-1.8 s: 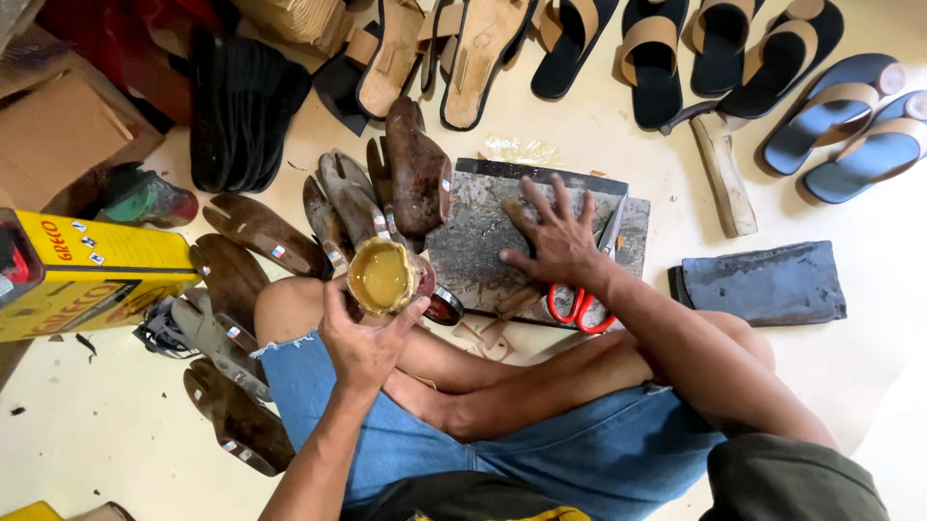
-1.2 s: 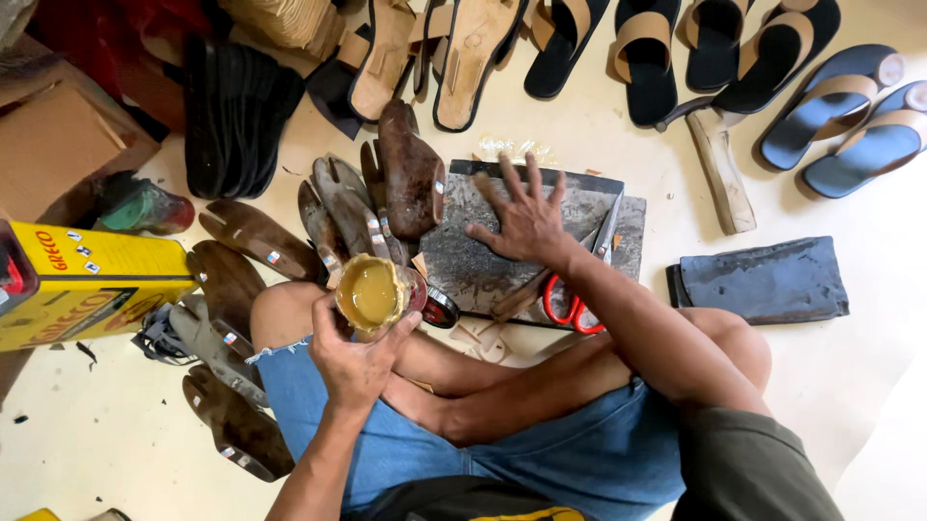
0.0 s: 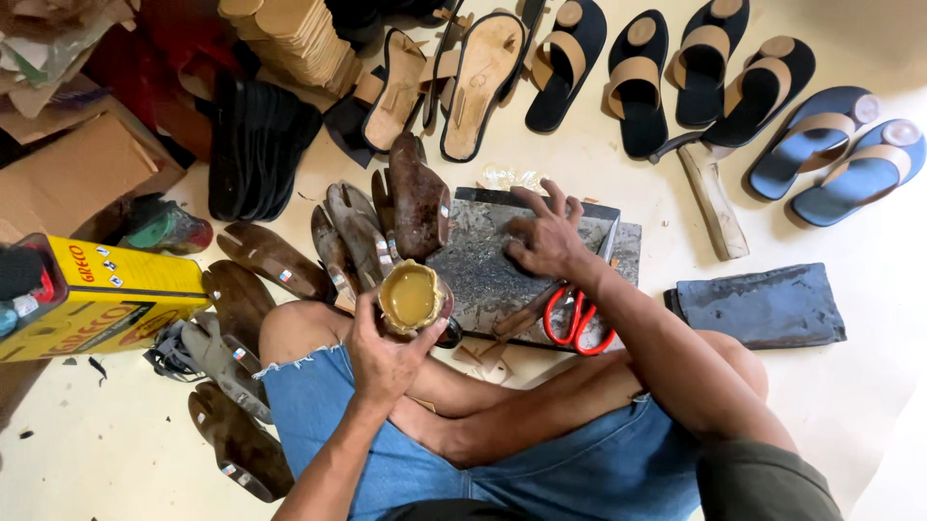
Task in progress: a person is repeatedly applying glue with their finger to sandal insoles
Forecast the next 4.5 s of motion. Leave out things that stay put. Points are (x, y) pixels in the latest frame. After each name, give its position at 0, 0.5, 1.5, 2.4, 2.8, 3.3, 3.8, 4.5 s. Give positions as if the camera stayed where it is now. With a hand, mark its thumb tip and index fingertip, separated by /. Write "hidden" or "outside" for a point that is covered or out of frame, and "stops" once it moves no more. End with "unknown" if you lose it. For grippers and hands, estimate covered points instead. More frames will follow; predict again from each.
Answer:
small open glue can: (411, 298) (472, 255) (482, 242) stops
black sandal with tan strap and underside: (565, 65) (565, 65) (565, 65) (484, 31) (266, 401) (337, 457) (322, 464) (351, 391)
left hand: (443, 327)/(391, 294) (496, 276)/(456, 248) (518, 121)/(491, 167) (451, 102)/(451, 67) (234, 483)/(230, 457) (359, 421)/(353, 359) (328, 423)/(314, 405) (270, 346)/(294, 305)
right hand: (505, 249)/(502, 234) (527, 238)/(482, 221) (505, 293)/(494, 260) (524, 266)/(520, 221) (528, 256)/(534, 188) (450, 287)/(493, 262) (491, 277)/(486, 237) (439, 329)/(432, 329)

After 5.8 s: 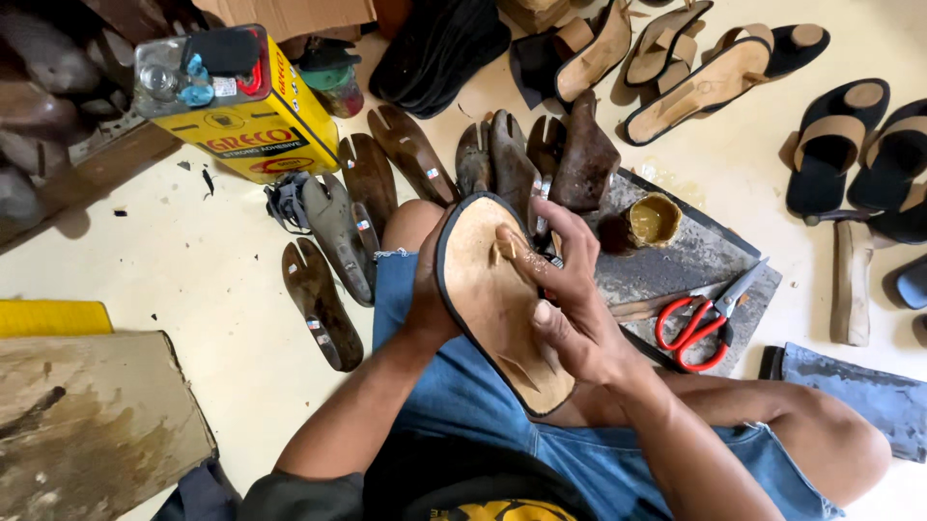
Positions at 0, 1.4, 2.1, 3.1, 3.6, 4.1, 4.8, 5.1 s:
black sandal with tan strap and underside: (500, 304) (462, 299) (451, 296) (411, 200) (446, 220) (503, 197) (513, 190) (476, 196)
left hand: (455, 213)/(500, 209) (424, 236)/(437, 200) (421, 225)/(427, 191) (378, 247)/(413, 206) (416, 226)/(449, 214) (473, 199)/(508, 194) (486, 229)/(524, 201) (440, 201)/(501, 186)
right hand: (538, 313)/(507, 238) (522, 348)/(495, 287) (467, 351)/(445, 289) (615, 284)/(617, 218) (690, 225)/(705, 184) (657, 249)/(669, 255) (503, 300)/(534, 192) (494, 341)/(490, 258)

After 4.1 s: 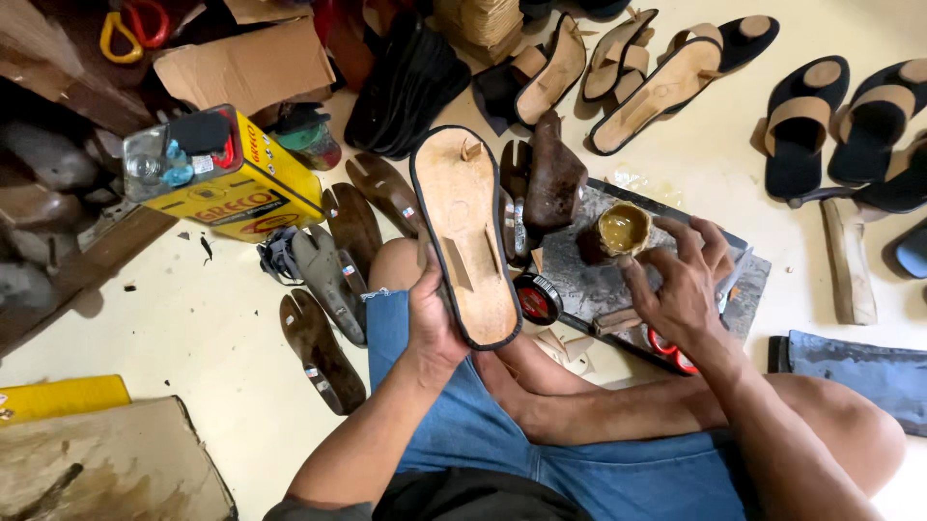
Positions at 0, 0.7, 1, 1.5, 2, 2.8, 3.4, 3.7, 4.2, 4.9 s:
black sandal with tan strap and underside: (465, 236) (466, 232) (432, 242) (442, 263) (431, 268) (412, 262) (397, 261) (418, 264) (395, 250) (435, 301)
left hand: (436, 242)/(471, 232) (443, 272)/(479, 239) (400, 250)/(458, 228) (411, 264)/(441, 252) (405, 265)/(448, 262) (420, 264)/(419, 239) (375, 256)/(413, 252) (384, 265)/(409, 283) (374, 254)/(424, 234) (394, 318)/(426, 305)
right hand: (624, 263)/(639, 267) (458, 340)/(480, 232) (459, 379)/(453, 298) (499, 313)/(457, 252) (470, 308)/(458, 276) (496, 352)/(455, 287) (470, 341)/(425, 314) (480, 290)/(436, 262) (474, 316)/(410, 307) (497, 290)/(477, 230)

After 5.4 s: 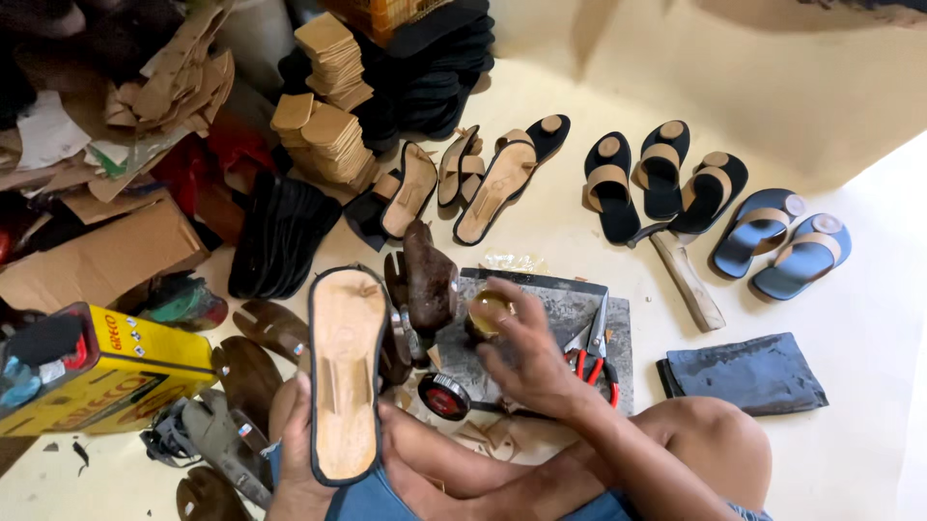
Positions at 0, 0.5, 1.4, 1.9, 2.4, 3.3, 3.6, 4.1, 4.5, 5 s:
black sandal with tan strap and underside: (346, 373) (544, 329) (494, 121) (497, 122) (497, 122) (497, 122) (497, 122) (497, 122) (497, 122) hidden
black sandal with tan strap and underside: (533, 145) (533, 145) (533, 145) (545, 139) (552, 111) (489, 95) (363, 314) (319, 492) (326, 469) (260, 498)
left hand: (301, 375)/(361, 364) (498, 322)/(545, 334) (485, 133)/(468, 135) (539, 124)/(544, 139) (519, 124)/(528, 115) (477, 87)/(461, 81) (326, 304)/(311, 291) (302, 496)/(274, 455) (364, 464)/(359, 423) (263, 510)/(244, 464)
right hand: (484, 349)/(467, 305) (685, 248)/(667, 228) (631, 260)/(634, 248) (621, 265)/(623, 251) (597, 280)/(601, 260) (575, 283)/(588, 251) (580, 278)/(613, 241) (526, 337)/(537, 267) (471, 366)/(494, 336) (496, 342)/(498, 306)

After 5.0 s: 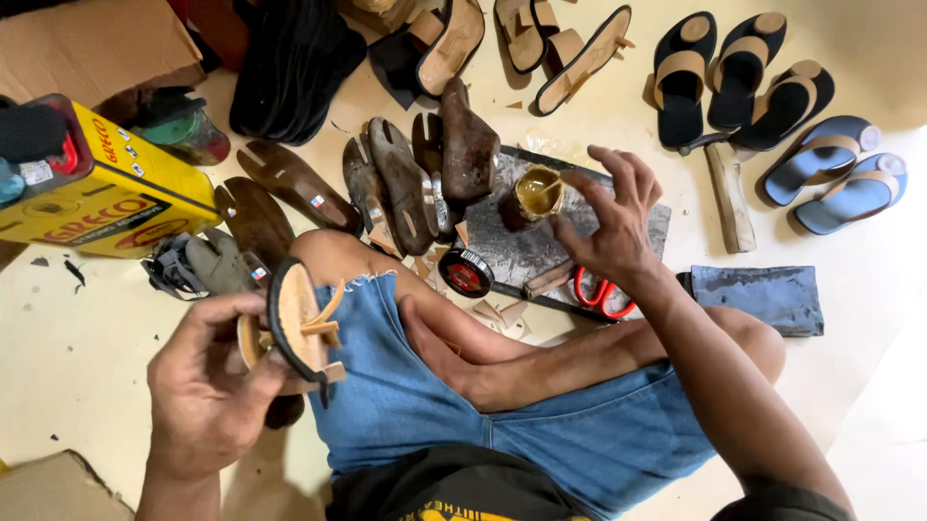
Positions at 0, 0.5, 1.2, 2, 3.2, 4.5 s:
black sandal with tan strap and underside: (294, 330) (434, 336) (451, 361) (456, 326) (298, 229) (349, 207)
left hand: (308, 339)/(286, 291) (385, 253)/(405, 236) (405, 274)/(427, 250) (411, 275)/(420, 233) (291, 267)/(339, 237) (360, 223)/(365, 211)
right hand: (550, 217)/(561, 177) (543, 231)/(551, 217) (452, 342)/(434, 293) (446, 346)/(423, 280) (516, 237)/(523, 202) (372, 337)/(391, 244)

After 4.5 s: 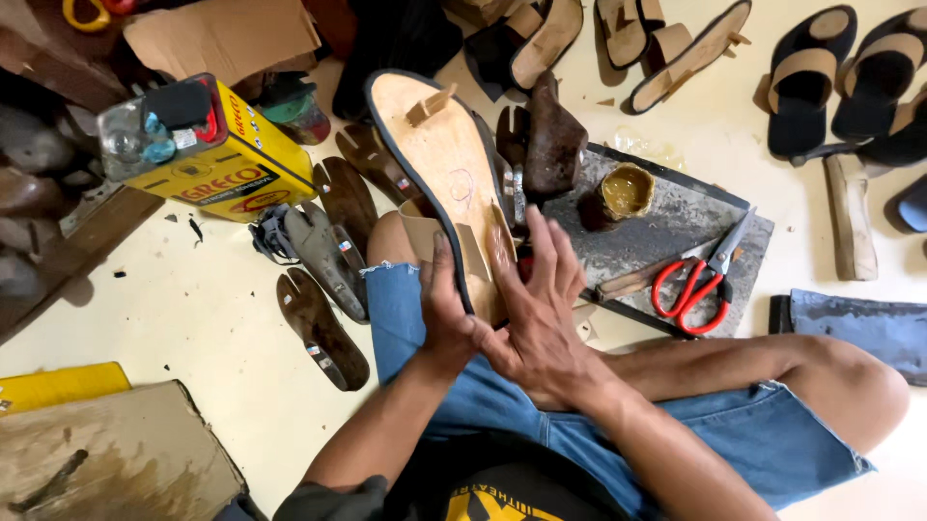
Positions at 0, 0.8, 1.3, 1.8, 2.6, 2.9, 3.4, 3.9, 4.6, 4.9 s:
small open glue can: (624, 194) (624, 194) (624, 194) (624, 194) (624, 194) (624, 194) (616, 220) stops
black sandal with tan strap and underside: (446, 195) (459, 212) (468, 217) (450, 206) (472, 96) (510, 88) stops
left hand: (459, 211)/(461, 201) (446, 243)/(468, 219) (465, 241)/(482, 237) (435, 218)/(451, 208) (456, 100)/(454, 116) (631, 235)/(592, 173) (634, 253)/(601, 204) (496, 233)/(479, 204) (453, 228)/(450, 219) (456, 217)/(453, 213)
right hand: (458, 321)/(487, 234) (490, 302)/(489, 211) (503, 314)/(486, 249) (542, 345)/(490, 312) (627, 250)/(717, 168) (662, 238)/(727, 172) (707, 229)/(781, 179) (730, 229)/(740, 184) (661, 135)/(615, 138) (674, 152)/(627, 155)

